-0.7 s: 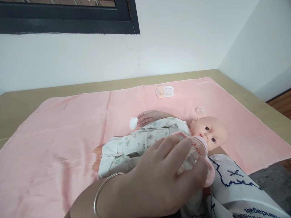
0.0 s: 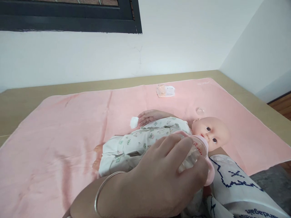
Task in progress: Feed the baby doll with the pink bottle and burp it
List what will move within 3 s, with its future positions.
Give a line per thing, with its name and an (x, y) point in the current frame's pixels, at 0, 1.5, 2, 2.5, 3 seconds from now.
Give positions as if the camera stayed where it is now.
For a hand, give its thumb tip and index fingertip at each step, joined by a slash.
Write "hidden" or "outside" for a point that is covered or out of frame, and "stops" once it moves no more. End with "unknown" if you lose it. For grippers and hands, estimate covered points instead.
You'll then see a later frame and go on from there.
left hand: (195, 173)/(203, 160) (197, 169)/(201, 159) (195, 173)/(204, 158) (194, 169)/(203, 163) (191, 167)/(202, 163)

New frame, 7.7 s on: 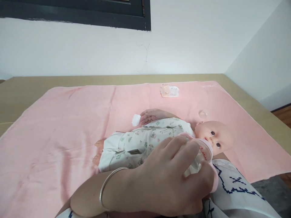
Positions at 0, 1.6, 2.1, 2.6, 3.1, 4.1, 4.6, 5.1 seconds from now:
left hand: (199, 174)/(204, 169) (198, 174)/(205, 165) (201, 177)/(204, 164) (194, 172)/(201, 163) (193, 172)/(201, 162) (195, 179)/(208, 164) (194, 177)/(207, 163) (190, 174)/(206, 162)

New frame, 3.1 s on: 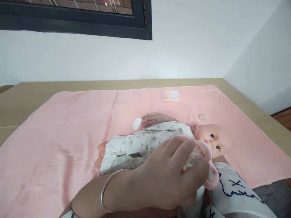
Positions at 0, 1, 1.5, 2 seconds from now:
left hand: (192, 174)/(200, 164) (195, 181)/(207, 166) (194, 179)/(205, 164) (190, 176)/(205, 164)

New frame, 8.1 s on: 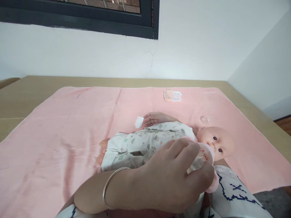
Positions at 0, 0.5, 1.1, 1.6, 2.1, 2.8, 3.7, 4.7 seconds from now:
left hand: (200, 178)/(208, 164) (200, 177)/(208, 164) (194, 174)/(208, 164) (197, 176)/(208, 164) (195, 176)/(207, 165) (194, 176)/(207, 164) (198, 177)/(209, 166) (203, 179)/(209, 168)
right hand: (184, 132)/(174, 137) (184, 131)/(177, 141) (182, 132)/(174, 139) (173, 125)/(166, 134) (146, 118)/(142, 120) stops

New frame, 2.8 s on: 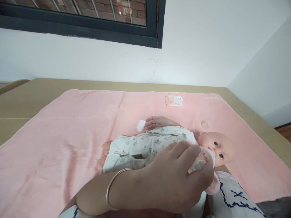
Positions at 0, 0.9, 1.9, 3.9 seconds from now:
left hand: (195, 178)/(208, 167) (199, 180)/(210, 168) (204, 181)/(209, 170) (202, 179)/(214, 175)
right hand: (151, 120)/(145, 123) (150, 121)/(146, 123) (151, 121)/(145, 122) (198, 164)/(176, 157)

